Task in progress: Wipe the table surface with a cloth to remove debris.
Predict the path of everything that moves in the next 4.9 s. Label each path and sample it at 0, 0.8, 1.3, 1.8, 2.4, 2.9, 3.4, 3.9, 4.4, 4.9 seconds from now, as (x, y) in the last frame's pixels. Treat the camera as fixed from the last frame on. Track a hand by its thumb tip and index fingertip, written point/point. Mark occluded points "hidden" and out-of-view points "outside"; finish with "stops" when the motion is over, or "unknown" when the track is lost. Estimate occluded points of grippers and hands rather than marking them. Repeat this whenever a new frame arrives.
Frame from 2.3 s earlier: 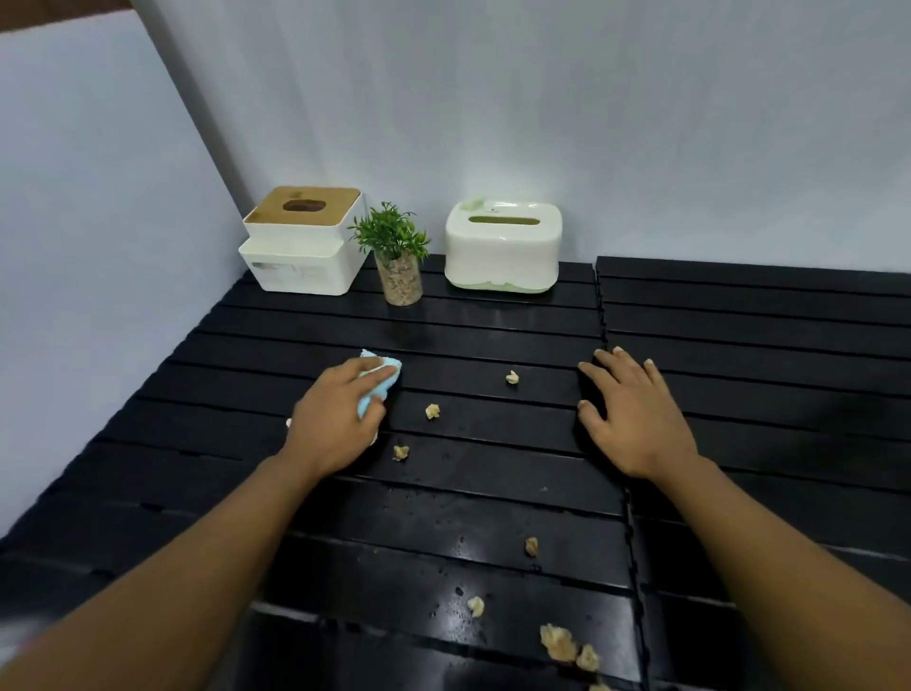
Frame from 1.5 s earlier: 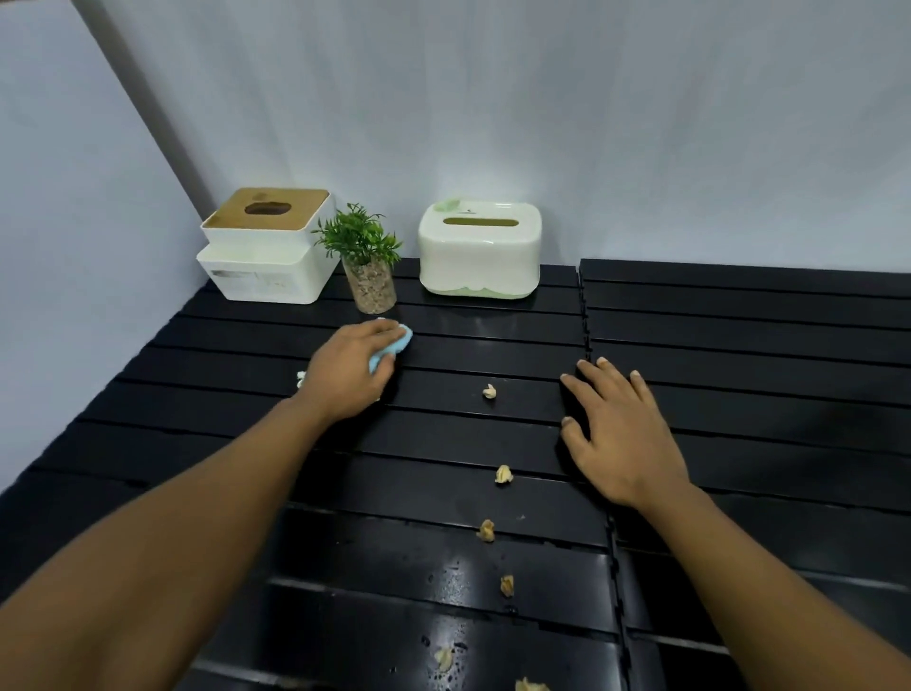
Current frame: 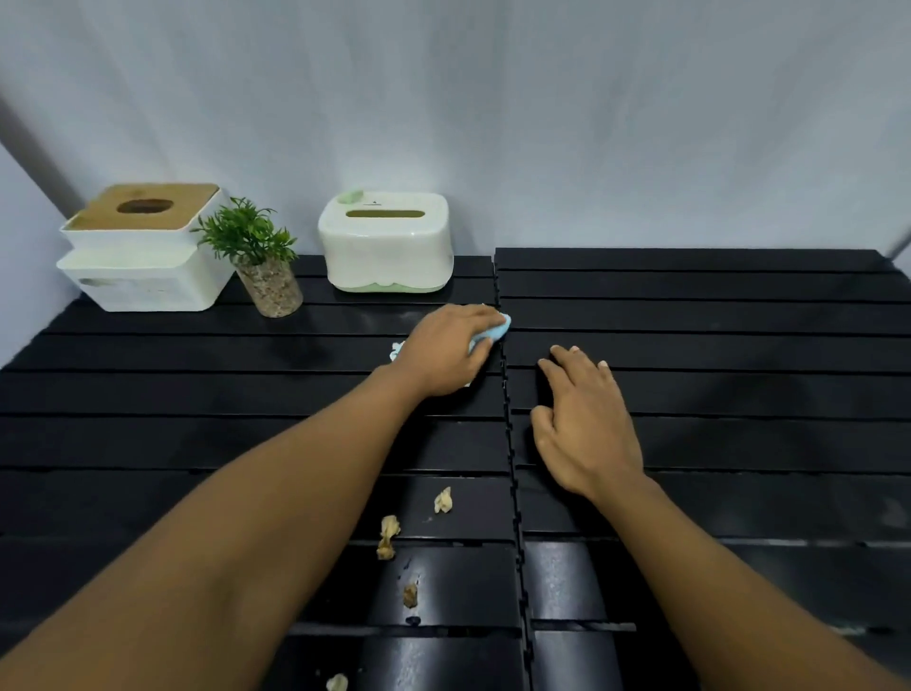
light blue cloth: (487, 333) (112, 398) outside (87, 512) (202, 501) (236, 392) (392, 497) (337, 502) (119, 496) (102, 634)
left hand: (486, 334)/(501, 315) (103, 395)/(134, 366) outside/(17, 442) (88, 504)/(120, 460) (201, 515)/(225, 464) (237, 401)/(259, 370) (385, 500)/(414, 462) (332, 520)/(359, 472) (117, 476)/(158, 436) (89, 646)/(140, 586)
right hand: (543, 401)/(545, 356) (309, 412)/(300, 368) (210, 446)/(195, 410) (237, 456)/(214, 423) (256, 457)/(245, 418) (449, 405)/(426, 381) (469, 441)/(439, 402) (474, 444)/(444, 406) (510, 531)/(501, 484) (496, 613)/(484, 550)

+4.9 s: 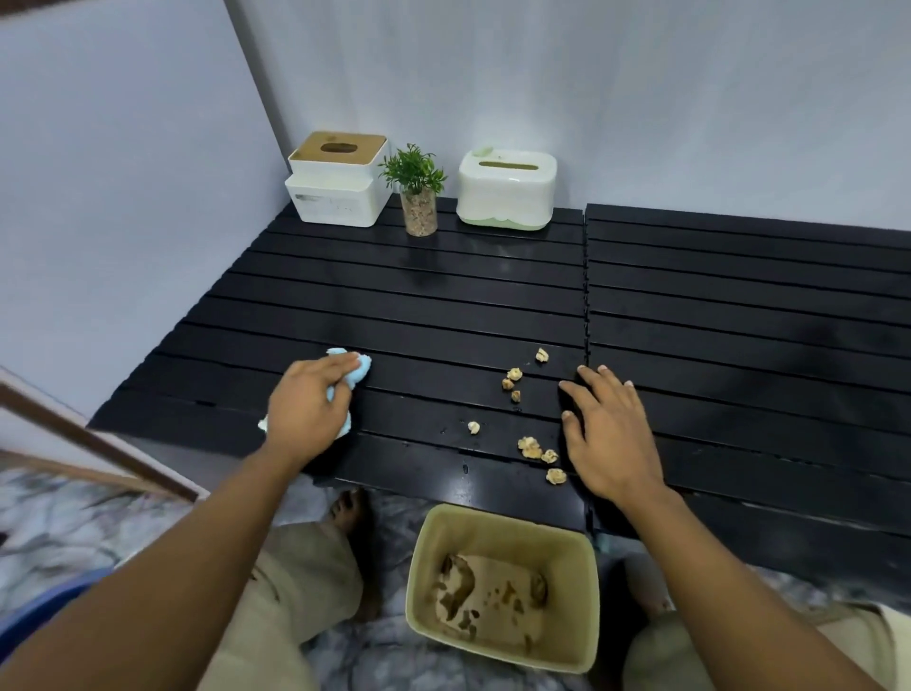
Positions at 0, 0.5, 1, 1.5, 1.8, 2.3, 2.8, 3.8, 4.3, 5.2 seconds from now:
light blue cloth: (346, 379) (447, 385) (335, 384) (360, 364) (267, 372) (482, 398) (548, 338) (475, 380) (529, 389) (590, 352)
pale popcorn piece: (541, 355) (541, 355) (541, 355) (541, 355) (541, 355) (541, 355) (543, 359) (564, 424) (556, 434) (556, 434)
cream popcorn piece: (514, 375) (514, 375) (514, 375) (514, 375) (514, 375) (514, 375) (514, 375) (544, 426) stops
small round popcorn piece: (308, 410) (308, 410) (308, 410) (308, 410) (308, 410) (484, 432) (479, 455) stops
left hand: (345, 379)/(360, 363) (439, 387)/(456, 370) (338, 402)/(344, 376) (351, 383)/(366, 355) (273, 388)/(278, 363) (467, 405)/(488, 379) (538, 343)/(563, 334) (445, 357)/(447, 332) stops
right hand: (570, 409)/(564, 380) (570, 410)/(565, 381) (569, 410)/(565, 383) (570, 411)/(566, 383) (571, 410)/(566, 383) (586, 408)/(577, 372) (606, 409)/(598, 368) (489, 380)/(467, 357) (528, 390)/(519, 366) (593, 367)/(577, 345)

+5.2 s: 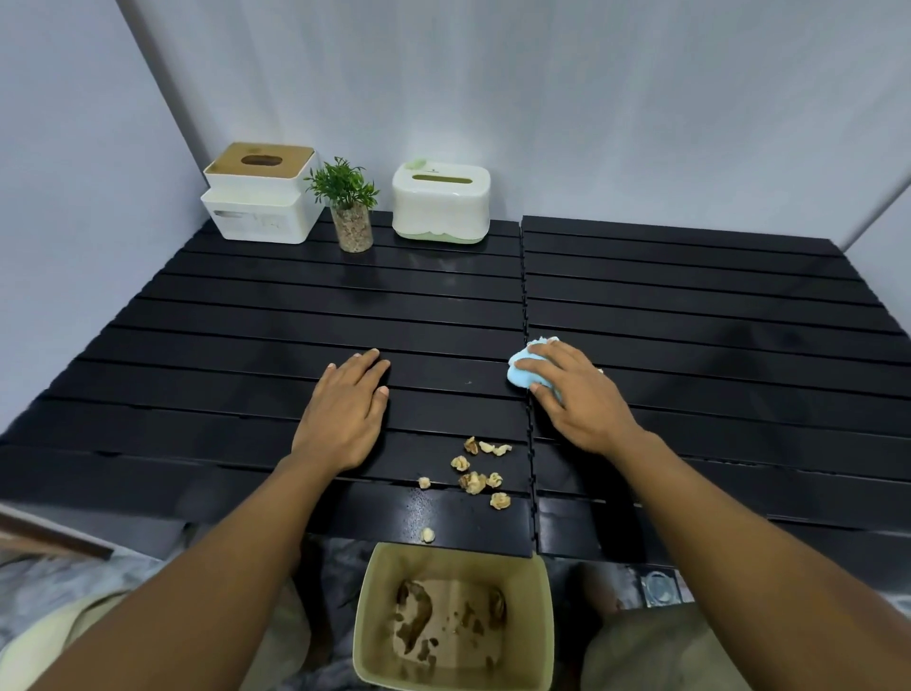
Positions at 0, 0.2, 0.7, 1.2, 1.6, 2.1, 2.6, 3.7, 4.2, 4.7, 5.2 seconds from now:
light blue cloth: (530, 368) (507, 405) (491, 352) (491, 407) (469, 399) (496, 378) (441, 471) (459, 483) (519, 458) (615, 423) (418, 503)
large popcorn piece: (473, 482) (473, 482) (473, 482) (473, 482) (473, 482) (473, 482) (459, 520) hidden hidden hidden hidden
beige popcorn piece: (494, 480) (494, 480) (494, 480) (494, 480) (494, 480) (494, 480) (481, 533) hidden hidden hidden hidden
beige popcorn piece: (500, 500) (500, 500) (500, 500) (500, 500) (500, 500) (500, 500) (499, 548) hidden hidden hidden hidden
left hand: (381, 382)/(382, 355) (381, 385)/(382, 356) (381, 384)/(383, 355) (381, 385)/(383, 356) (401, 399)/(389, 359) (389, 445)/(381, 397) (388, 442)/(382, 397) (387, 442)/(381, 397) (390, 443)/(381, 396) (396, 461)/(396, 426) (395, 460)/(398, 425)
right hand: (533, 383)/(517, 361) (515, 419)/(492, 395) (497, 363)/(489, 331) (500, 423)/(484, 393) (476, 403)/(457, 380) (500, 380)/(490, 354) (455, 462)/(426, 444) (483, 483)/(449, 454) (528, 472)/(510, 439) (616, 430)/(607, 394) (443, 511)/(406, 480)

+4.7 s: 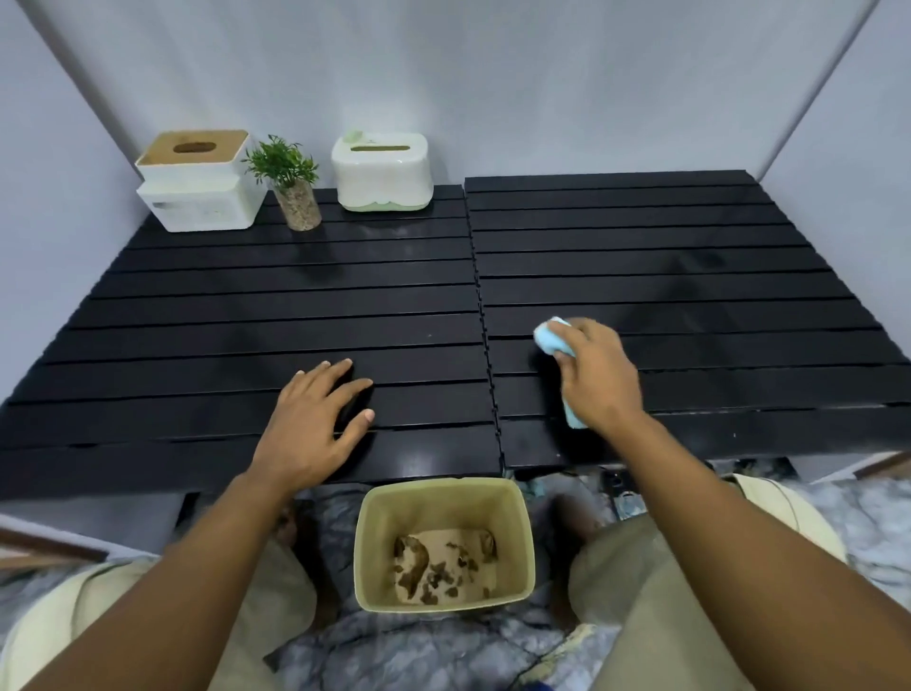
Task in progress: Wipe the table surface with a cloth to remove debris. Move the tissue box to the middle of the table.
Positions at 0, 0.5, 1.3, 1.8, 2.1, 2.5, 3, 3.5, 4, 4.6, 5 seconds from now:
light blue cloth: (557, 343) (389, 432) (389, 410) (587, 404) (722, 363) (781, 367) (896, 354) outside outside hidden hidden
left hand: (368, 409)/(365, 382) (368, 409)/(367, 381) (348, 399)/(364, 376) (476, 405)/(477, 383) (600, 377)/(606, 351) (734, 342)/(718, 326) (866, 353)/(811, 316) (900, 396)/(888, 353) (696, 300)/(692, 268) (380, 192)/(343, 135) (382, 195)/(333, 138)
right hand: (563, 355)/(552, 325) (416, 444)/(379, 423) (411, 431)/(377, 409) (603, 421)/(561, 403) (703, 369)/(671, 348) (774, 350)/(773, 346) (881, 341)/(876, 325) outside/(901, 367) (778, 305)/(765, 286) (414, 206)/(435, 136) (398, 204)/(424, 143)

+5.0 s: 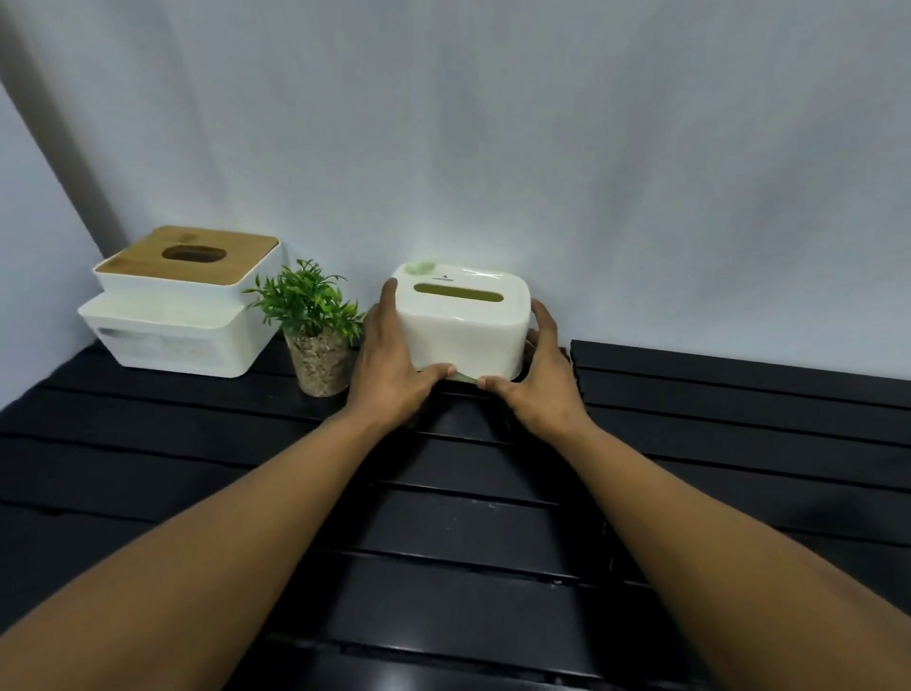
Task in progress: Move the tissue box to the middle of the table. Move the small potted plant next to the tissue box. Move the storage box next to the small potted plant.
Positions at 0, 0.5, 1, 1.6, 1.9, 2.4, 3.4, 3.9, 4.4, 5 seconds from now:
white rounded tissue box: (461, 321) (655, 330) (702, 345) (711, 347) stops
small potted plant: (313, 331) (313, 331) (313, 331) (313, 331) (313, 331) (324, 328) (554, 364) (564, 368) (584, 371) (584, 371)
white storage box with wooden lid: (185, 301) (185, 301) (185, 301) (185, 301) (185, 301) (185, 301) (185, 301) (185, 301) (185, 301) (209, 298)
left hand: (454, 366)/(396, 274) (633, 374)/(617, 292) (675, 380)/(674, 308) (659, 375)/(632, 296) (495, 398)/(494, 340) (276, 459)/(264, 403) (515, 491)/(476, 424) (519, 490)/(481, 420) (260, 390)/(233, 321) (157, 337)/(106, 260)
right hand: (476, 381)/(532, 297) (705, 398)/(751, 303) (748, 407)/(804, 325) (771, 387)/(856, 314) (595, 352)/(636, 274) (292, 386)/(337, 330) (539, 411)/(576, 364) (555, 429)/(607, 364) (388, 342)/(416, 278) (181, 353)/(230, 261)

